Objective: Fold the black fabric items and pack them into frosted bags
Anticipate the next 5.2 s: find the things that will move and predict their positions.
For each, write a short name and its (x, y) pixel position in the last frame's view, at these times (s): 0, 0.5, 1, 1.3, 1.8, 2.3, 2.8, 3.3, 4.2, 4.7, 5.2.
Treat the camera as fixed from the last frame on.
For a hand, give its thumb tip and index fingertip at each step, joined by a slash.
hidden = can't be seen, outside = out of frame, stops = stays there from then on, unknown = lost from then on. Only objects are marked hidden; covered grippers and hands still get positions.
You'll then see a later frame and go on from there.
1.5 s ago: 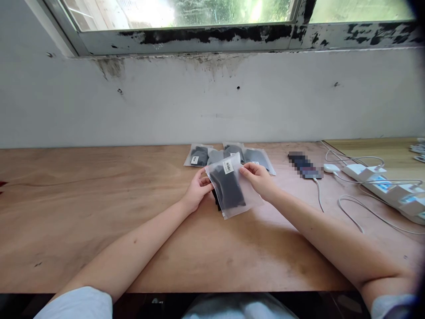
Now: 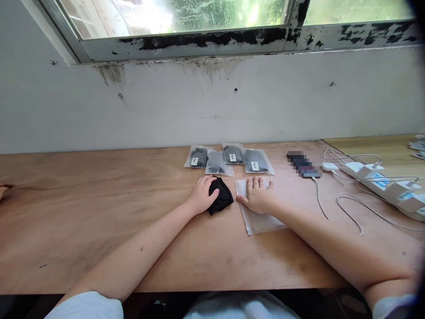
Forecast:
frosted zip bag: (262, 211) (274, 208) (278, 205) (280, 204) (279, 194) stops
black fabric hood: (220, 195) (221, 195) (222, 197) (222, 196) (226, 200) (225, 196) (225, 206) (228, 205) (225, 224) stops
left hand: (217, 189)/(218, 179) (217, 189)/(218, 180) (219, 192)/(221, 181) (220, 195)/(221, 182) (218, 213)/(232, 200) (217, 207)/(226, 187) (211, 185)/(213, 178) (213, 198)/(224, 185) (207, 181)/(208, 178) (222, 201)/(226, 188) (221, 195)/(223, 190)
right hand: (236, 195)/(248, 179) (249, 189)/(264, 177) unknown

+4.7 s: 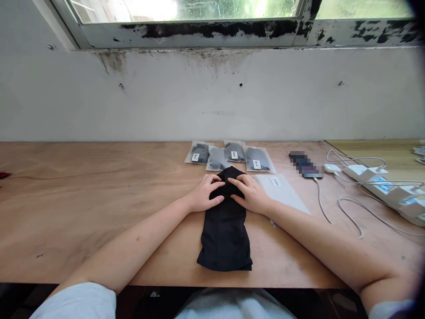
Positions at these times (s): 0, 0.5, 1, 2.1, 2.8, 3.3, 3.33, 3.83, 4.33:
frosted zip bag: (282, 194) (282, 194) (282, 194) (282, 194) (282, 194) (281, 204) (281, 204) (293, 212) (296, 178)
black fabric hood: (225, 222) (224, 223) (224, 223) (225, 218) (237, 225) stops
left hand: (222, 199)/(227, 186) (222, 192)/(225, 188) (225, 197)/(227, 190) (223, 208)/(227, 197) (221, 226)/(234, 194) (221, 200)/(227, 191) (221, 200)/(227, 191) (223, 205)/(229, 188) (223, 204)/(228, 189)
right hand: (234, 195)/(228, 181) (238, 197)/(224, 186) (241, 194)/(230, 194) (247, 215)/(240, 220) (236, 192)/(233, 179) (256, 185)/(262, 190) (256, 186)/(262, 190) (270, 194)/(271, 195) (269, 169)/(268, 168)

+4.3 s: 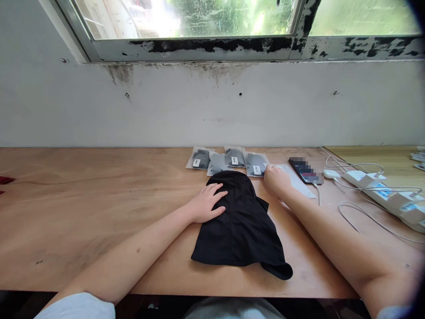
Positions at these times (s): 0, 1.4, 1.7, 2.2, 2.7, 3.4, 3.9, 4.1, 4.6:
black fabric hood: (238, 226) (231, 203) (236, 212) stops
frosted zip bag: (200, 159) (200, 159) (201, 158) (187, 156) (225, 164) (224, 172) stops
black fabric hood: (201, 159) (201, 159) (202, 158) (188, 157) (224, 167) (225, 172) stops
left hand: (224, 209)/(228, 193) (196, 173)/(195, 167) (195, 165)/(194, 163) (183, 160)/(179, 152) (212, 175)/(209, 157) (214, 197)/(230, 178) (217, 197)/(231, 178) (215, 199)/(230, 177) (215, 197)/(224, 171)
right hand: (269, 174)/(268, 173) (225, 193)/(226, 182) (224, 195)/(223, 182) (225, 195)/(223, 185) (229, 187)/(230, 172) (229, 197)/(224, 197) (227, 198)/(227, 199) (226, 198)/(226, 198) (225, 197)/(224, 197)

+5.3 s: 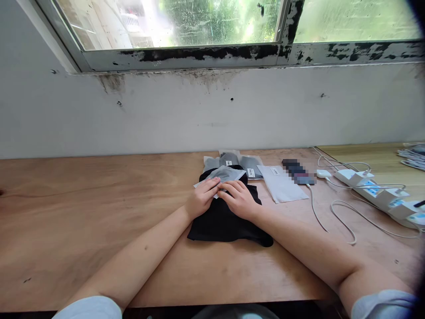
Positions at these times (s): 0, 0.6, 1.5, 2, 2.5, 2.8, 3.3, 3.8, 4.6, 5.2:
frosted zip bag: (220, 178) (218, 175) (221, 176) (225, 189) (227, 172) (265, 163) (282, 181) (278, 187) (281, 187) (285, 186)
black fabric hood: (222, 176) (219, 175) (222, 176) (226, 190) (225, 182) (225, 181) (225, 181) (225, 181) (225, 181) (225, 190)
left hand: (213, 193)/(224, 184) (202, 180)/(208, 173) (205, 184)/(201, 172) (207, 187)/(201, 171) (214, 187)/(202, 167) (211, 185)/(209, 173) (208, 184)/(208, 180) (208, 185)/(207, 180) (207, 185)/(208, 180) (214, 190)/(211, 179)
right hand: (225, 195)/(217, 194) (241, 177)/(236, 178) (242, 162)/(241, 161) (233, 177)/(232, 179) (242, 161)/(242, 164) (275, 147)/(274, 140) (291, 173)/(285, 166) (252, 177)/(262, 174) (261, 166)/(265, 165) (260, 164)/(258, 162)

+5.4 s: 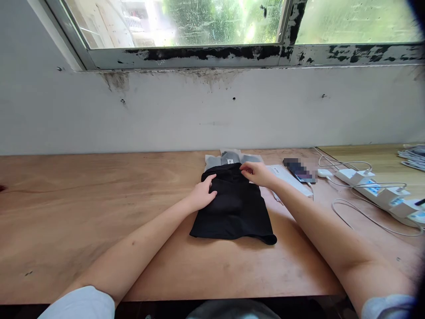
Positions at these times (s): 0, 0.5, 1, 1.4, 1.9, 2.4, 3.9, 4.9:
black fabric hood: (227, 188) (218, 184) (221, 185) (223, 165) (235, 204) (229, 208) (229, 212) (229, 212)
frosted zip bag: (212, 161) (212, 161) (212, 161) (212, 161) (212, 161) (212, 161) (189, 167) (215, 173)
black fabric hood: (213, 162) (213, 162) (213, 162) (213, 162) (213, 162) (213, 162) (190, 166) (217, 174)
left hand: (217, 191)/(217, 174) (211, 171)/(205, 155) (228, 196)/(227, 182) (203, 170)/(207, 172) (191, 151)/(193, 147) (223, 196)/(221, 179) (198, 176)/(193, 164) (223, 194)/(225, 179)
right hand: (245, 173)/(240, 171) (233, 203)/(221, 166) (224, 182)/(224, 177) (247, 161)/(248, 155) (265, 157)/(265, 149) (230, 183)/(231, 168) unknown

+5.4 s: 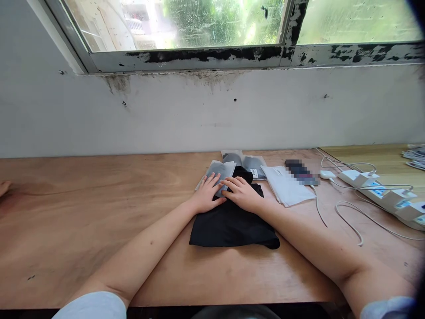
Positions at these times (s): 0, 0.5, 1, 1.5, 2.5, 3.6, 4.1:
frosted zip bag: (216, 178) (222, 178) (224, 180) (225, 189) (230, 206) (255, 156) (289, 182)
black fabric hood: (218, 177) (222, 178) (224, 181) (227, 190) (230, 199) (231, 190) (228, 192)
left hand: (226, 200)/(226, 182) (217, 191)/(227, 182) (211, 190)/(223, 183) (221, 215)/(227, 186) (216, 193)/(221, 180) (217, 191)/(220, 177) (211, 186)/(220, 185)
right hand: (227, 196)/(223, 194) (229, 192)/(222, 190) (244, 175)/(240, 175) (247, 176)/(245, 174) (230, 187)/(235, 191) (273, 142)/(271, 146) (305, 172)/(304, 175)

